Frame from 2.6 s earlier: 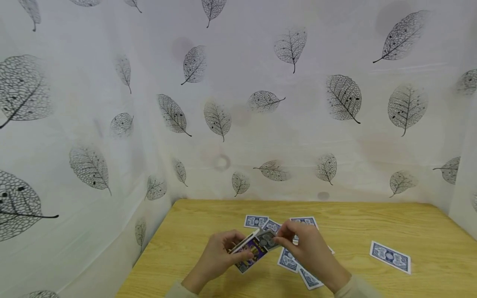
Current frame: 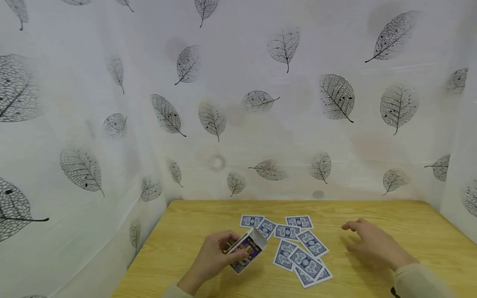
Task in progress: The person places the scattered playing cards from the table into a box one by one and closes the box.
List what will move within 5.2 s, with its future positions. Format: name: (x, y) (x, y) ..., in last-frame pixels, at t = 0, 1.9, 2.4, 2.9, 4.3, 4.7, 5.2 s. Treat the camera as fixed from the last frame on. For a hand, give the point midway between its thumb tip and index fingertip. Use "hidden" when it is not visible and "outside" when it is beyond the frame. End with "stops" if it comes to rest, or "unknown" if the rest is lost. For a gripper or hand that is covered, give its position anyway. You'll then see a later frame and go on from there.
blue-backed playing card: hidden hidden hidden (362, 250) (303, 211) (285, 220) (271, 223)

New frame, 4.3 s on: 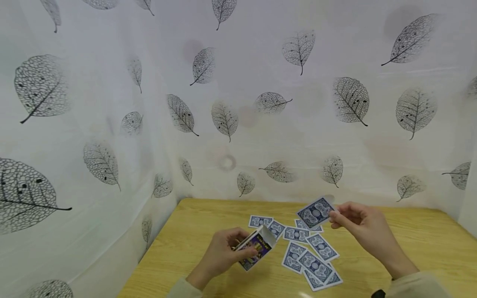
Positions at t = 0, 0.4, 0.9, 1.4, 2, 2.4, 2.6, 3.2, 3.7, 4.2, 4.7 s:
blue-backed playing card: (316, 213) (298, 220) (283, 223) (278, 226) (279, 225) (279, 228) (278, 230) (278, 233) (276, 231) (271, 234) (268, 237)
right hand: (331, 216) (313, 221) (297, 222) (292, 227) (294, 230) (293, 232) (292, 234) (291, 236) (287, 229) (284, 232) (278, 238)

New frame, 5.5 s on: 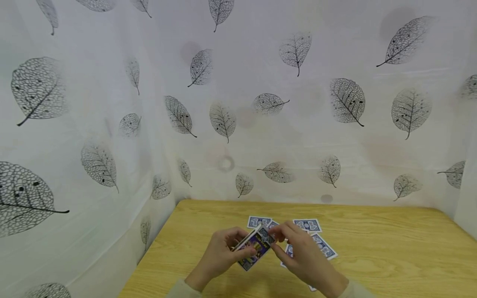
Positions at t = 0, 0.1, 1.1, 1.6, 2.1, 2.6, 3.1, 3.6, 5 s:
blue-backed playing card: (315, 265) (315, 265) (315, 265) (315, 265) (315, 265) (315, 265) (317, 265) (319, 263) (321, 248)
blue-backed playing card: (323, 247) (323, 247) (323, 247) (323, 247) (321, 245) (319, 244) hidden hidden (342, 249)
left hand: (254, 247) (254, 247) (253, 247) (254, 248) (253, 252) (248, 253) (245, 248) stops
right hand: (269, 241) (269, 242) (265, 244) (267, 246) (299, 242) (309, 250) (308, 261) (311, 259) (322, 240)

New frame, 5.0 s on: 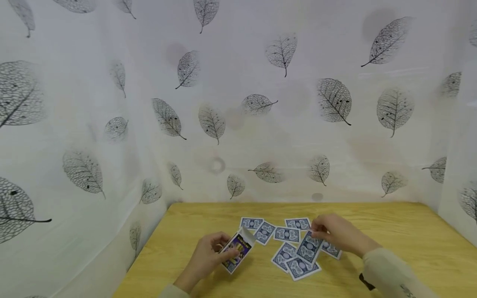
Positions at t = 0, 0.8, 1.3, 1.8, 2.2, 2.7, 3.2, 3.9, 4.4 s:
purple playing card box: (236, 252) (239, 252) (243, 254) (243, 255) (242, 256) (244, 258) (243, 256) stops
blue-backed playing card: (310, 247) (285, 230) (274, 229) (269, 235) (268, 239) (266, 244) (258, 242) (252, 238) hidden
left hand: (236, 248) (239, 248) (242, 250) (243, 251) (244, 254) (246, 257) (244, 254) stops
right hand: (312, 238) (296, 228) (286, 229) (280, 236) (280, 239) (277, 243) (265, 241) (255, 247) (257, 249)

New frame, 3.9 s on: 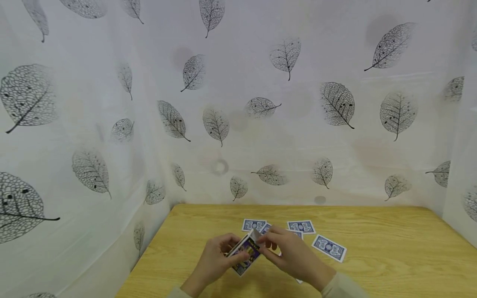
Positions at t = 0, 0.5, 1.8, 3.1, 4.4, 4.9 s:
blue-backed playing card: hidden hidden (304, 267) (304, 266) (301, 248) (296, 237)
right hand: (258, 249) (260, 251) (303, 252) (304, 261) (302, 238) (300, 228)

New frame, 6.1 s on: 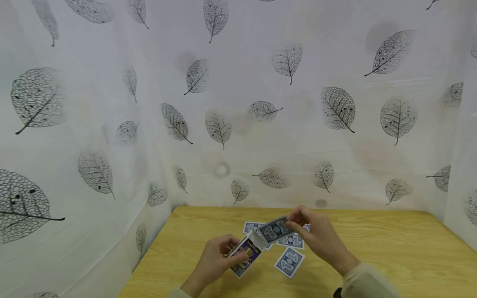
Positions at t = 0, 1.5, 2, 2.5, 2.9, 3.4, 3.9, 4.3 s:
blue-backed playing card: (277, 229) (265, 240) (259, 242) (255, 240) hidden hidden hidden hidden
right hand: (286, 225) (273, 238) (266, 241) (259, 246) (255, 249) (274, 240) (311, 243) (322, 250)

